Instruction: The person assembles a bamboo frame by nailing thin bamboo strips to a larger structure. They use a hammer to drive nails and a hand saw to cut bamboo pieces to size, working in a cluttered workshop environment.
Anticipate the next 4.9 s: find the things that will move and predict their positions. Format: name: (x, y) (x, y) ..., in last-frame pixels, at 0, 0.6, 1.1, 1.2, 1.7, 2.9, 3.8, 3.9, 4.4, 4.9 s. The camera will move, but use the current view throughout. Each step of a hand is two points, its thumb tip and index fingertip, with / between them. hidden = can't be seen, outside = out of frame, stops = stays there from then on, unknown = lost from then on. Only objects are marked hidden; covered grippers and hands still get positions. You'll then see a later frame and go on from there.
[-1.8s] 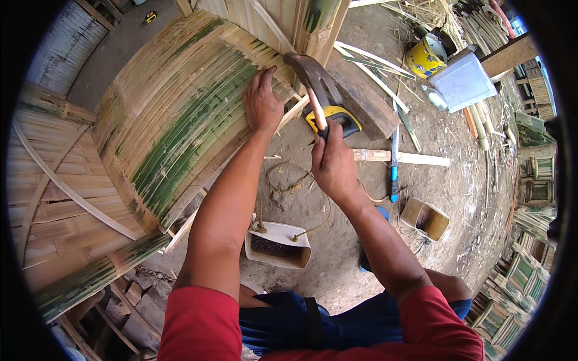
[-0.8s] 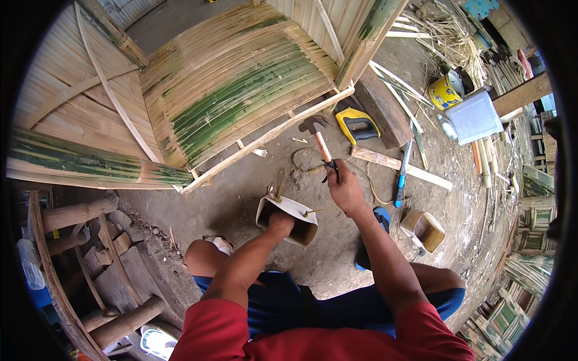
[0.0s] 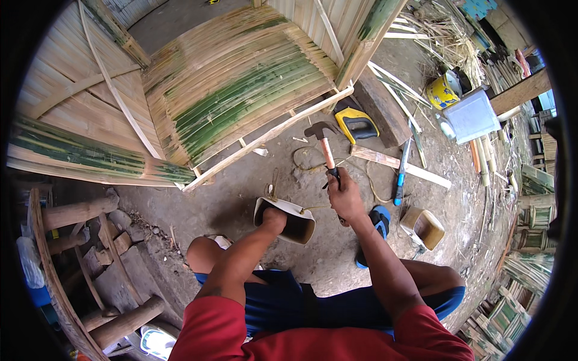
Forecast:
claw hammer: (329, 158) (330, 158) (320, 113) (317, 115) (319, 106) (311, 122) (305, 141) (294, 147) (264, 148) (253, 131)
left hand: (280, 216)/(279, 215) (282, 185)/(291, 178) (287, 108)/(286, 105) (287, 106)/(285, 104) (286, 123)/(272, 101) (287, 222)/(286, 222) (240, 157)/(238, 152) (234, 137)/(232, 131) (238, 135)/(236, 132) (225, 138)/(229, 128)
right hand: (332, 176)/(332, 176) (332, 176)/(335, 178) (325, 138)/(328, 131) (320, 137)/(324, 130) (325, 128)/(331, 125) (314, 139)/(321, 136) (309, 155)/(315, 155) (300, 162)/(306, 160) (271, 162)/(275, 155) (267, 155)/(271, 145)

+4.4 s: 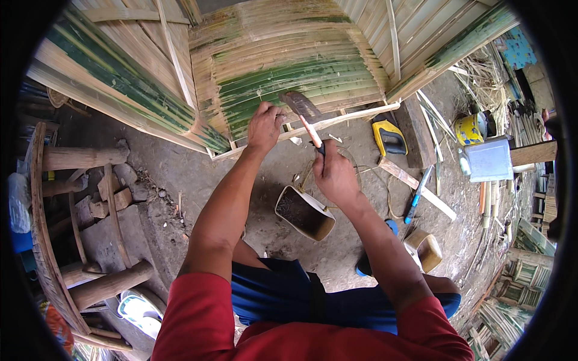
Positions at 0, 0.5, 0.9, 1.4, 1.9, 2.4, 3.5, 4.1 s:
claw hammer: (315, 138) (309, 118) (326, 116) (304, 128) (263, 133) (270, 133) (256, 132) (250, 131)
left hand: (282, 118)/(281, 114) (270, 117)/(276, 108) (299, 214)/(298, 215) (306, 214)/(305, 213) (258, 184)/(253, 181) (229, 139)/(225, 140) (242, 134)/(243, 145) (248, 132)/(254, 138)
right hand: (318, 153)/(324, 148) (317, 145)/(322, 137) (322, 140)/(329, 133) (313, 144)/(317, 140) (280, 143)/(282, 137) (288, 145)/(288, 140) (276, 141)/(278, 137) (270, 147)/(275, 140)

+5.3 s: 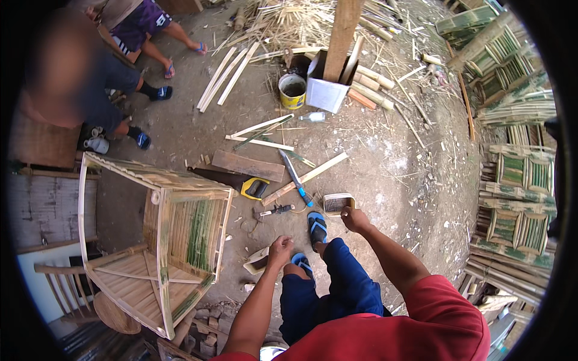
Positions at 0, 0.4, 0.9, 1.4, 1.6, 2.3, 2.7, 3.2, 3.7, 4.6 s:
long green bamboo strip: hidden hidden hidden (379, 14) (379, 14) (379, 14) (379, 14) (366, 18) (396, 8) (440, 96)
left hand: (291, 240)/(289, 237) (299, 227)/(297, 224) (401, 161)/(396, 160) (419, 85)/(414, 87) (417, 62)/(413, 65) (413, 16)/(410, 18) (410, 17)/(409, 19) (406, 26)/(405, 29) (415, 6)/(416, 9) (466, 77)/(462, 76)
right hand: (341, 216)/(342, 215) (377, 225)/(376, 222) (453, 159)/(450, 160) (469, 77)/(467, 78) (460, 58)/(459, 59) (422, 16)/(421, 18) (404, 17)/(404, 19) (402, 30)/(401, 30) (406, 2)/(408, 6) (458, 71)/(455, 71)

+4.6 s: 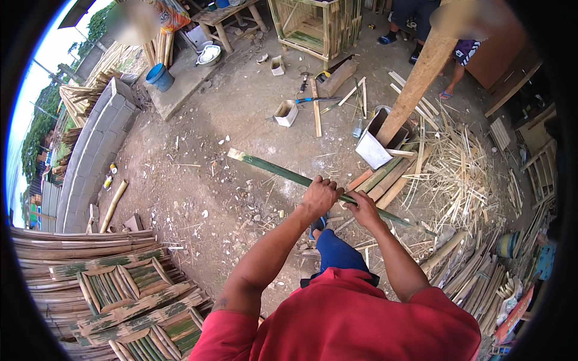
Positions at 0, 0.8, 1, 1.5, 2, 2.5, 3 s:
long green bamboo strip: (327, 189) (245, 86) (255, 68) (298, 59) (328, 70) (333, 70) (337, 72)
left hand: (333, 197)/(337, 193) (233, 73)/(237, 70) (243, 53)/(245, 51) (282, 41)/(288, 38) (313, 55)/(318, 53) (317, 55)/(321, 54) (322, 56)/(323, 57)
right hand: (346, 205)/(347, 195) (243, 77)/(246, 73) (258, 56)/(260, 54) (303, 47)/(304, 49) (331, 63)/(332, 63) stops

